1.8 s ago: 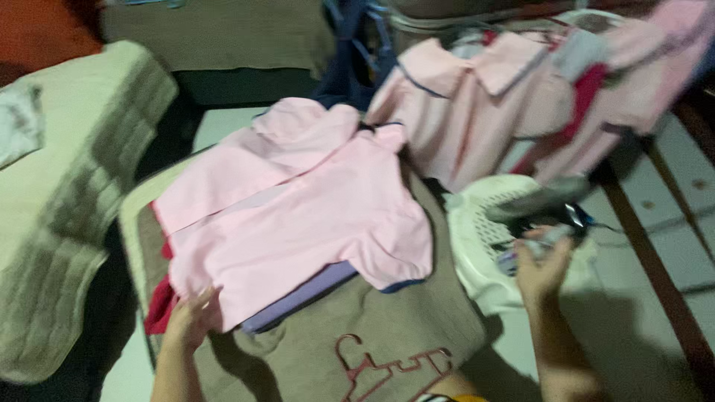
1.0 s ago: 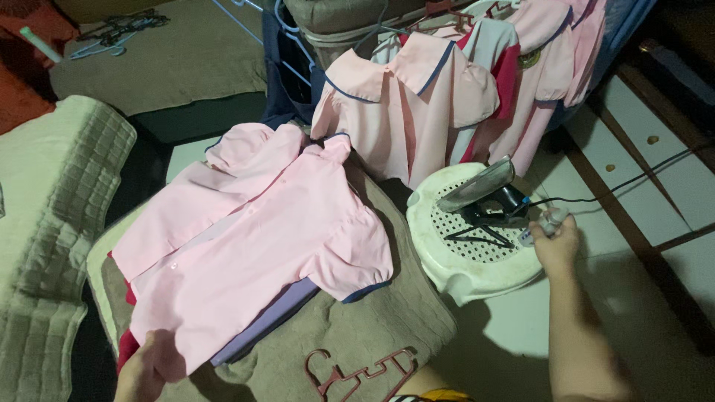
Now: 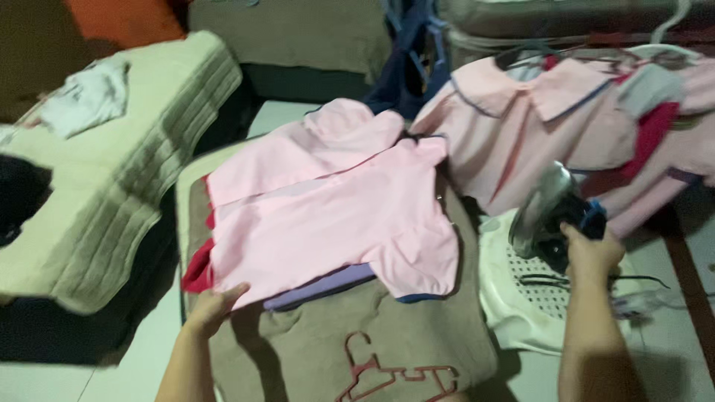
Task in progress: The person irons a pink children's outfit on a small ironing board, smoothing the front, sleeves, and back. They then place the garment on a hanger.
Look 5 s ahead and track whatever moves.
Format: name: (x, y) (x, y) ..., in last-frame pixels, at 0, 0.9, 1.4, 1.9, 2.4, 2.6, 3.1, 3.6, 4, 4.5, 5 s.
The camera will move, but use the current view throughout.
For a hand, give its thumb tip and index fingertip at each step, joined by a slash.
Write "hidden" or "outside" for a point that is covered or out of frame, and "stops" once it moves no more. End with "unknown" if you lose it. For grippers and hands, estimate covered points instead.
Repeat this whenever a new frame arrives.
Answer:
pink blouse with navy trim: (332, 204) (313, 199) (305, 186) (308, 180) (315, 179) (315, 179) (315, 179) (327, 186) (310, 189) stops
black and blue clothes iron: (553, 218) (352, 187) (327, 197) (282, 208) (264, 216) (256, 216) (269, 228) (294, 234) (356, 177) (370, 161) (363, 166)
left hand: (246, 287)/(243, 290) (215, 231)/(216, 229) (212, 235)/(213, 233) (231, 262)/(194, 233) (207, 265)/(200, 243) (194, 259)/(195, 249) (187, 252)/(200, 243) (210, 260)/(198, 254) (234, 267)/(206, 249) stops
right hand: (561, 226)/(574, 226) (349, 197)/(361, 178) (323, 212)/(320, 182) (278, 231)/(267, 209) (238, 227)/(235, 204) (229, 229)/(225, 204) (247, 252)/(237, 231) (274, 269)/(262, 245) (344, 198)/(353, 178) (360, 182)/(372, 163) (358, 192)/(365, 170)

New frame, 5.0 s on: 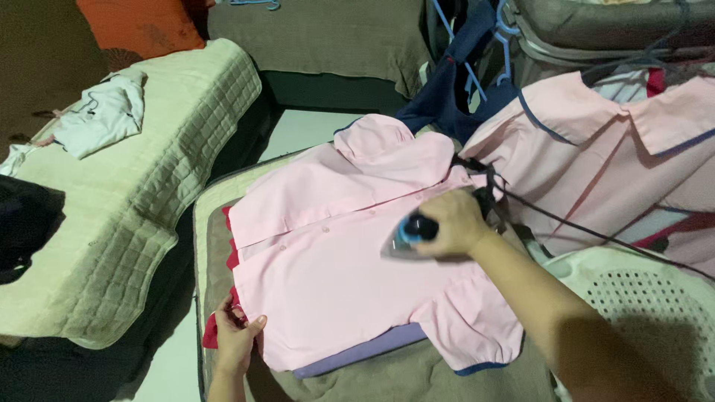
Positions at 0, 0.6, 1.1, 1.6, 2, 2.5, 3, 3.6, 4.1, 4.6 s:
pink blouse with navy trim: (360, 234) (352, 231) (349, 232) (348, 229) (357, 217) (356, 215) (363, 236) (360, 232) (361, 229) (364, 227)
black and blue clothes iron: (438, 229) (435, 215) (419, 241) (399, 251) (357, 267) (379, 252) (417, 282) (448, 281) (351, 281) (385, 285)
left hand: (265, 319)/(233, 298) (265, 316)/(233, 296) (263, 312)/(233, 293) (266, 310)/(237, 290) (265, 308)/(237, 290) (264, 308)/(235, 290) (264, 309)/(236, 289) (264, 306)/(236, 285) (256, 312)/(237, 294) (257, 274)/(210, 278)
right hand: (418, 246)/(427, 220) (411, 223)/(425, 203) (397, 255)/(406, 232) (363, 260)/(387, 243) (312, 268)/(333, 240) (348, 263)/(360, 234) (389, 306)/(392, 268) (412, 257)/(442, 247) (309, 295)/(327, 265) (348, 283)/(369, 257)

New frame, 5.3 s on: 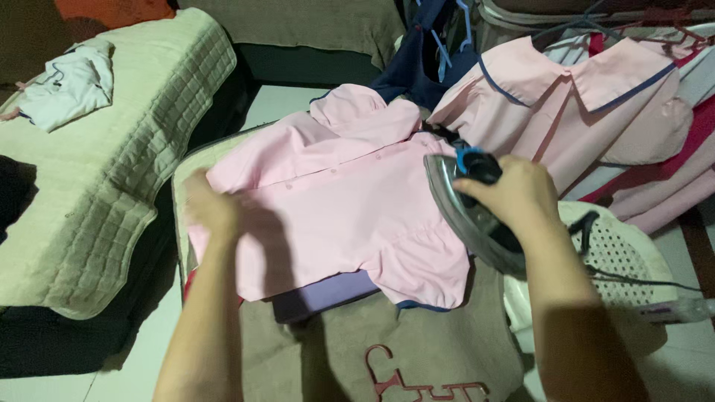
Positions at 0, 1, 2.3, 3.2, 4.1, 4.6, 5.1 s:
black and blue clothes iron: (486, 210) (497, 294) (438, 270) (441, 273) (449, 251) (458, 255) (476, 250)
left hand: (233, 193)/(204, 171) (442, 159)/(443, 156) (350, 252)/(352, 249) (347, 249)/(347, 249) (346, 251)/(347, 251) (346, 254)/(347, 254) (340, 257)/(342, 254)
right hand: (456, 187)/(495, 180) (471, 270)/(501, 263) (415, 260)/(440, 244) (420, 248)/(450, 238) (437, 223)/(466, 228) (447, 223)/(479, 228) (457, 222)/(487, 221)

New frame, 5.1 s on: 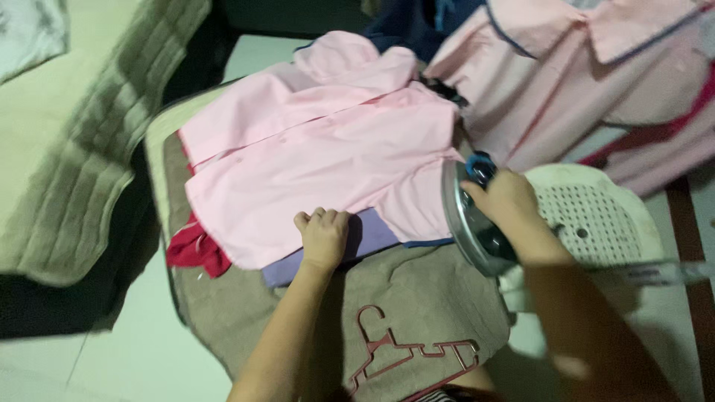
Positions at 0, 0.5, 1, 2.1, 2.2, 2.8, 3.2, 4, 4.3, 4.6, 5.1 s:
pink blouse with navy trim: (324, 151) (329, 159) (330, 146) (341, 154) (342, 146) (325, 165) (324, 170) (328, 158) (331, 158) (332, 193) (329, 244)
black and blue clothes iron: (483, 214) (393, 213) (255, 206) (282, 200) (312, 185) (603, 164) (617, 198) (624, 227) stops
left hand: (342, 220)/(344, 217) (238, 253)/(242, 255) (245, 274)/(248, 274) (247, 295)/(239, 274) (248, 295)/(242, 275) (234, 275)/(238, 270) (236, 278)/(239, 273) (229, 277)/(229, 271) (241, 272)/(242, 271) (210, 325)/(202, 338) (208, 340)/(192, 320)
right hand: (464, 185)/(495, 185) (396, 204)/(413, 176) (292, 231)/(272, 212) (252, 216)/(258, 195) (282, 197)/(290, 172) (607, 181)/(629, 159) (609, 218)/(636, 203) (496, 235)/(512, 230) (455, 229)/(459, 231) (490, 287)/(487, 290) (460, 291)/(476, 282)

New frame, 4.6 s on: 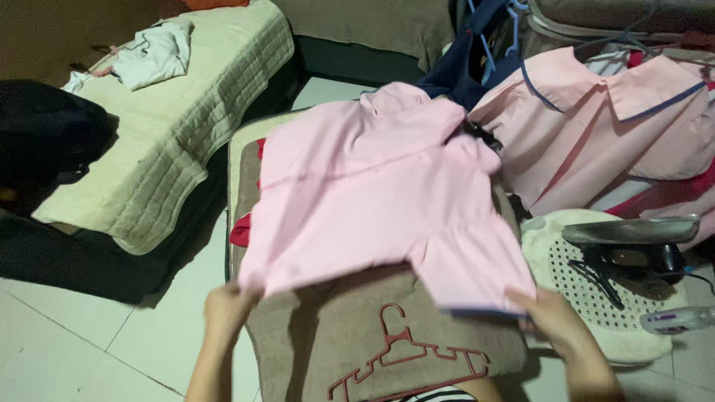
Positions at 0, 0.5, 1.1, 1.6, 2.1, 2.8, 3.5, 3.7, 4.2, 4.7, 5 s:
pink blouse with navy trim: (374, 195) (367, 236) (367, 236) (364, 236) (361, 235) (368, 252) (365, 260) (363, 284) (261, 196) (316, 163) (324, 190)
left hand: (259, 291)/(250, 303) (259, 298)/(249, 280) (398, 268)/(397, 249) (417, 280)/(415, 245) (411, 271)/(417, 264) (346, 235)/(362, 221) (324, 218)/(333, 217) (335, 305)/(327, 287) (199, 130)/(176, 104) (371, 208)/(368, 210) (407, 248)/(411, 240)
right hand: (510, 294)/(507, 299) (481, 292)/(497, 288) (477, 249)/(481, 243) (450, 277)/(440, 273) (436, 286)/(434, 272) (400, 245)/(398, 218) (427, 212)/(418, 206) (422, 269)/(419, 244) (311, 109)/(313, 100) (409, 101)/(408, 96) (453, 196)/(446, 180)

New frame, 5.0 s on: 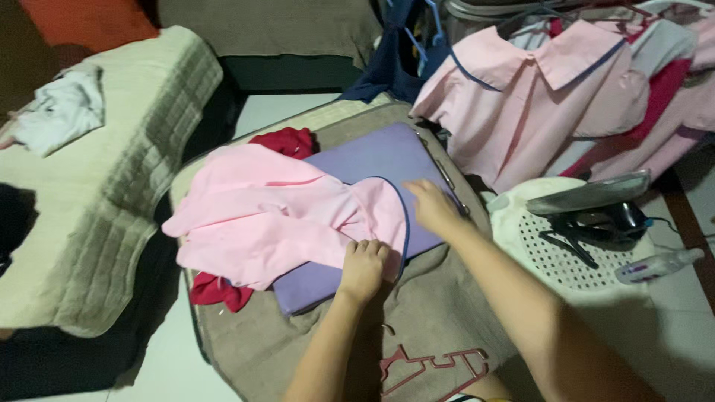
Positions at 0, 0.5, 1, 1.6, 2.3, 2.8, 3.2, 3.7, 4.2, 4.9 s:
pink blouse with navy trim: (285, 218) (285, 221) (292, 221) (299, 219) (297, 220) (312, 260) (310, 276) (335, 263) (333, 265) (328, 261)
small clear spray bottle: (656, 266) (656, 266) (627, 290) (493, 272) (437, 237) (470, 290) (450, 295) (440, 267) (448, 266) (464, 266)
left hand: (381, 261)/(383, 252) (397, 265)/(395, 257) (388, 268)/(388, 259) (393, 276)/(390, 255) (374, 278)/(374, 268) (435, 353)/(432, 343) (365, 260)/(354, 248) (335, 234)/(330, 227) (343, 231)/(337, 235) (339, 232)/(334, 234)
right hand: (416, 198)/(406, 183) (620, 289)/(666, 296) (626, 277)/(658, 273) (476, 257)/(505, 207) (432, 234)/(432, 198) (452, 287)/(467, 245) (426, 288)/(436, 267) (418, 259)/(429, 244) (429, 252)/(433, 213) (447, 260)/(452, 229)

